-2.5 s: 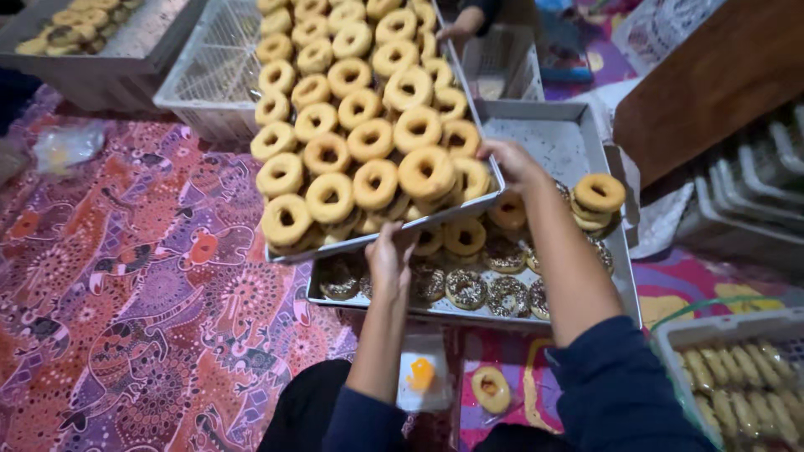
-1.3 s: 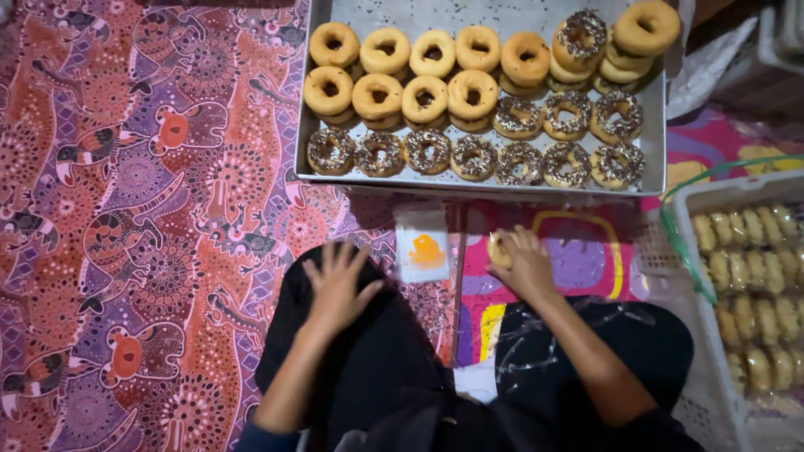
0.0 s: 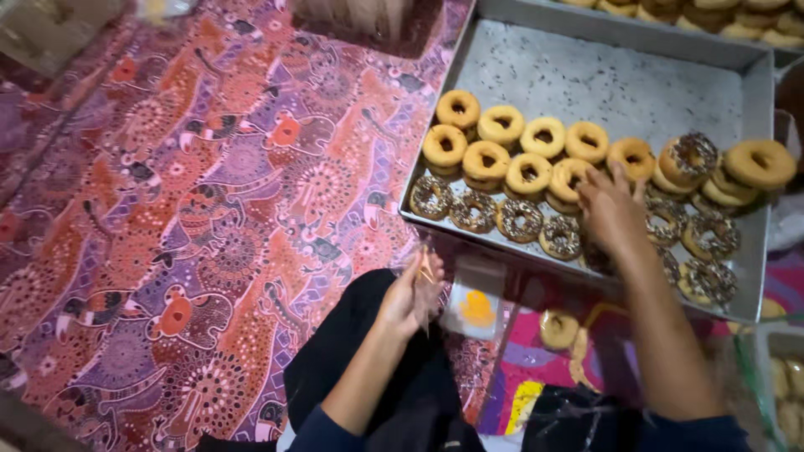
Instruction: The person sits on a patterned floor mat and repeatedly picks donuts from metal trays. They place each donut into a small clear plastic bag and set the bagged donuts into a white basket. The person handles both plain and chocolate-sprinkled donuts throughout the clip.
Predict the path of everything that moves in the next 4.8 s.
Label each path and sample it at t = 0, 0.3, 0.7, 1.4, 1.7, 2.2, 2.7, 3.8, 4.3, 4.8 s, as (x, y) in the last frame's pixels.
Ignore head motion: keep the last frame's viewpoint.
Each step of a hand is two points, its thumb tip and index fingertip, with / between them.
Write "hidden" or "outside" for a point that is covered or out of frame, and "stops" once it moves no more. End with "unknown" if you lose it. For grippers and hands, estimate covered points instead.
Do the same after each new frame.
chocolate-sprinkled donut: (572, 178) (605, 191) (515, 335) (542, 369) (537, 406) (518, 381) (524, 407) (442, 332) (529, 342) (567, 334)
small clear plastic bag: (427, 286) (440, 273) (493, 281) (525, 326) (516, 363) (508, 359) (523, 403) (442, 335) (529, 342) (565, 335)
left hand: (418, 256)/(434, 257) (427, 246)/(449, 242) (504, 280)/(504, 253) (542, 363)/(548, 319) (519, 372)/(519, 345) (519, 351)/(524, 350) (512, 370)/(513, 356) (418, 366)/(411, 366) (463, 370)/(453, 330) (306, 251)/(307, 248)
right hand: (588, 212)/(582, 184) (594, 215)/(598, 207) (544, 344)/(528, 320) (572, 374)/(559, 346) (561, 404)/(545, 380) (548, 404)/(545, 375) (552, 386)/(548, 371) (461, 361)/(457, 357) (532, 352)/(539, 347) (642, 364)/(656, 362)

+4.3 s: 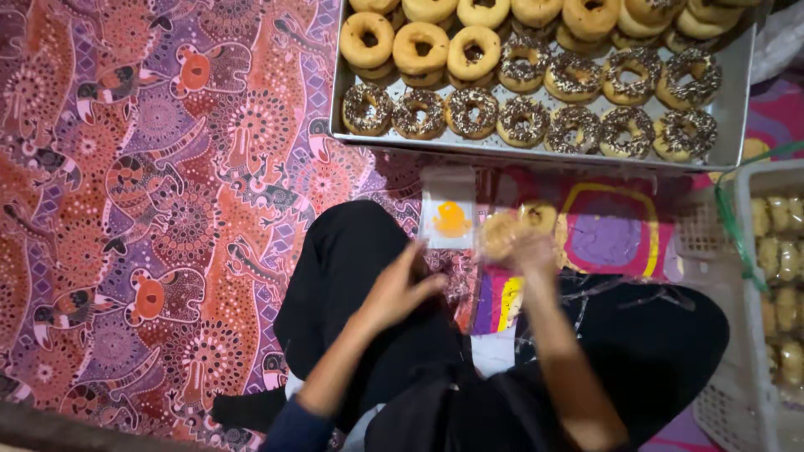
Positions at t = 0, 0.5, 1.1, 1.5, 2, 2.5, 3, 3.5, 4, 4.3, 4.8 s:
chocolate-sprinkled donut: (502, 235) (539, 217) (529, 206) (536, 218) stops
chocolate-sprinkled donut: (474, 53) (474, 53) (474, 53) (474, 53) (474, 53) (493, 182) (460, 242) (460, 291) (449, 375) (476, 387) (469, 374)
small clear plastic bag: (502, 235) (538, 219) (529, 206) (536, 218) stops
small clear plastic bag: hidden hidden hidden (445, 224) (377, 203) (394, 183) (450, 208) (458, 288) (447, 372) (477, 382) (471, 373)
left hand: (435, 279)/(419, 242) (250, 196)/(253, 192) (402, 190)/(397, 175) (427, 214)/(415, 178) (351, 182)/(371, 176) (373, 146)/(390, 146) (455, 210)/(459, 194) (472, 285)/(470, 261) (458, 338)/(468, 319) (473, 355)/(482, 337) (469, 332)/(492, 328)
right hand: (507, 243)/(514, 237) (616, 230)/(629, 225) (535, 208)/(534, 198) (413, 203)/(421, 211) (444, 178)/(417, 153) (523, 169)/(505, 151) (488, 248)/(482, 218) (495, 275)/(490, 263) (551, 300)/(554, 290) (508, 325)/(508, 308) (470, 364)/(466, 346)

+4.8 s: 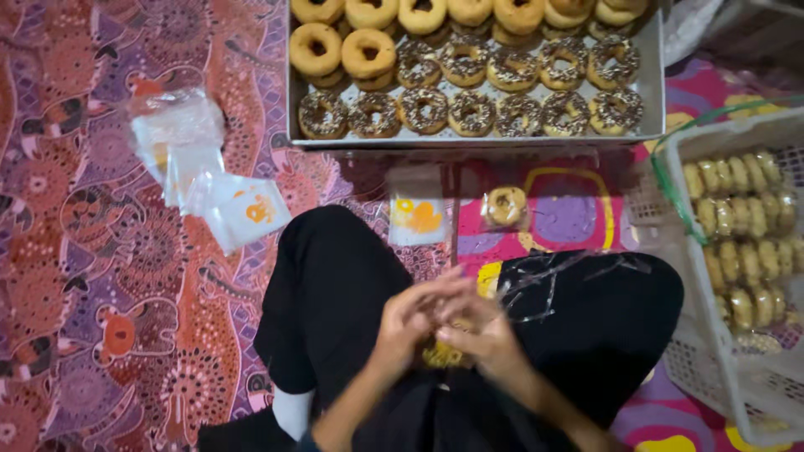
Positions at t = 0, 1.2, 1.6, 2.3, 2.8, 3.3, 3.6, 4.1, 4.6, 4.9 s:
chocolate-sprinkled donut: (445, 345) (565, 236) outside hidden hidden hidden hidden hidden hidden hidden
small clear plastic bag: (445, 342) (558, 236) hidden hidden hidden hidden hidden hidden hidden hidden
stack of printed plastic bags: (246, 211) (246, 211) (246, 211) (246, 211) (225, 195) (206, 182) (214, 202) (323, 225) (359, 222) (361, 247)
stack of printed plastic bags: (195, 176) (195, 176) (195, 176) (195, 176) (195, 176) (195, 176) (181, 165) (165, 180) (299, 246) hidden
left hand: (434, 299)/(457, 294) (507, 256)/(511, 232) (437, 264)/(432, 246) (216, 198)/(166, 205) (218, 217)/(205, 219) (184, 208)/(176, 205) (154, 163)/(111, 154) (150, 181)/(136, 177) (270, 256)/(248, 255) (309, 289)/(295, 265)
right hand: (444, 335)/(439, 320) (572, 259)/(591, 204) (758, 230)/outside (523, 213)/(543, 191) (213, 186)/(211, 144) (191, 175)/(190, 153) (223, 180)/(207, 173) (302, 209)/(299, 199) (345, 227)/(343, 201) (365, 262)/(374, 208)

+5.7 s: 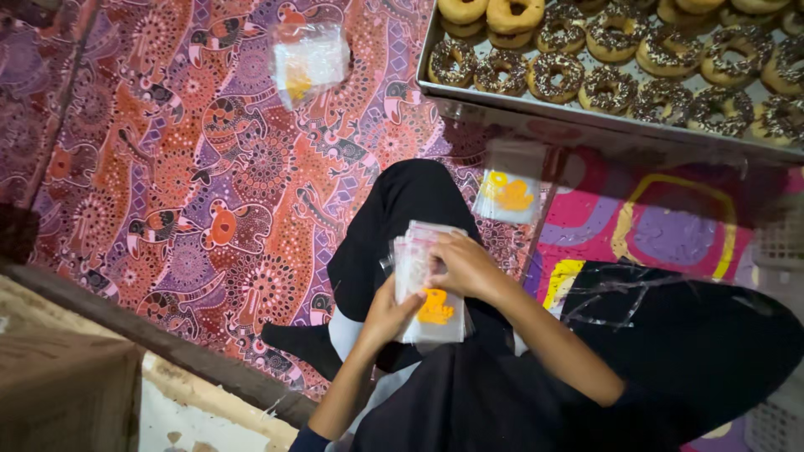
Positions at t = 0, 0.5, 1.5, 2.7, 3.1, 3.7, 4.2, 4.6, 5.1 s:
chocolate-sprinkled donut: (515, 11) (515, 11) (515, 11) (515, 11) (515, 11) (515, 11) (535, 204) (576, 242) (568, 300)
small clear plastic bag: hidden hidden hidden hidden (511, 196) (431, 152) (496, 133) (571, 199) (575, 284)
stack of printed plastic bags: (431, 286) (515, 193) (510, 182) (517, 175) (517, 191) stops
left hand: (424, 293)/(421, 269) (507, 194)/(497, 183) (483, 178)/(478, 164) (504, 190)/(497, 166) (498, 190)/(490, 159) (422, 124)/(444, 117) (482, 114)/(506, 111) (584, 201)/(594, 186) (575, 268)/(588, 267)
right hand: (429, 284)/(431, 254) (524, 191)/(534, 175) (496, 245)/(542, 190) (525, 205)/(553, 178) (514, 145)/(520, 137) (520, 85)/(512, 75) (574, 180)/(553, 160) (594, 243)/(620, 204) (613, 294)/(611, 270)

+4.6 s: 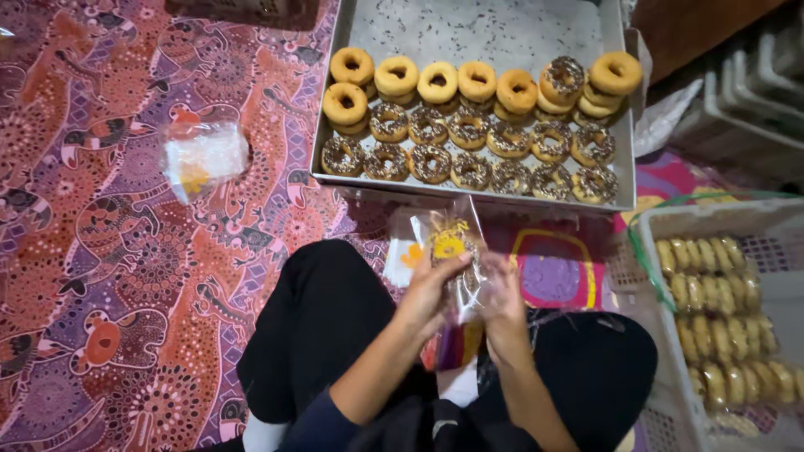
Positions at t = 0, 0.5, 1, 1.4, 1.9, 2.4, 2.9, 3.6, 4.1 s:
chocolate-sprinkled donut: (467, 286) (473, 341) (424, 321) (392, 308) (403, 317) (489, 253) stops
chocolate-sprinkled donut: (344, 103) (344, 103) (344, 103) (344, 103) (344, 103) (344, 103) (344, 103) (412, 254) (445, 282)
small clear plastic bag: (454, 251) (473, 324) (424, 309) (391, 300) (406, 315) (489, 253) stops
small clear plastic bag: hidden hidden hidden hidden hidden (416, 264) (370, 222) (356, 195) (433, 250)
left hand: (462, 251)/(468, 237) (468, 309)/(479, 306) (467, 381)/(482, 378) (362, 316)/(363, 316) (376, 356)/(366, 317) (407, 276)/(402, 215) (348, 225)/(357, 220) (337, 198)/(363, 188) (451, 263)/(444, 236)
right hand: (479, 285)/(490, 248) (501, 324)/(494, 304) (475, 403)/(462, 345) (413, 298)/(413, 297) (426, 303)/(431, 288) (418, 245)/(426, 245) (383, 260)/(373, 247) (435, 235)/(414, 227) (479, 290)/(473, 252)

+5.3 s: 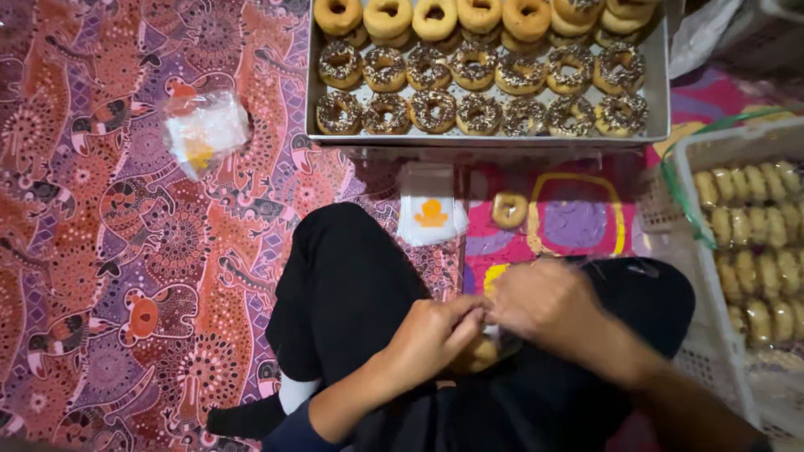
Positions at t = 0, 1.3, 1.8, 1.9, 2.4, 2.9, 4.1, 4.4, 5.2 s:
chocolate-sprinkled donut: (477, 352) (503, 213) (516, 225) stops
chocolate-sprinkled donut: outside outside outside outside outside (528, 243) (508, 335) (497, 390) (344, 294)
small clear plastic bag: (487, 342) (503, 214) (516, 226) stops
small clear plastic bag: hidden hidden (438, 231) (435, 234) (399, 213) (473, 185) (509, 330) (499, 392) (344, 291)
left hand: (473, 312)/(481, 300) (417, 240)/(407, 212) (433, 237)/(414, 201) (422, 230)/(407, 208) (383, 202)/(404, 196) (460, 172)/(486, 166) (503, 316)/(511, 317) (498, 361)/(519, 357) (325, 316)/(329, 316)
right hand: (513, 282)/(519, 271) (509, 219)/(523, 214) (420, 212)/(423, 215) (419, 205)/(419, 207) (612, 48)/(626, 5) (582, 217)/(546, 196) (527, 327)/(529, 312) (565, 327)/(552, 271) (381, 306)/(381, 300)

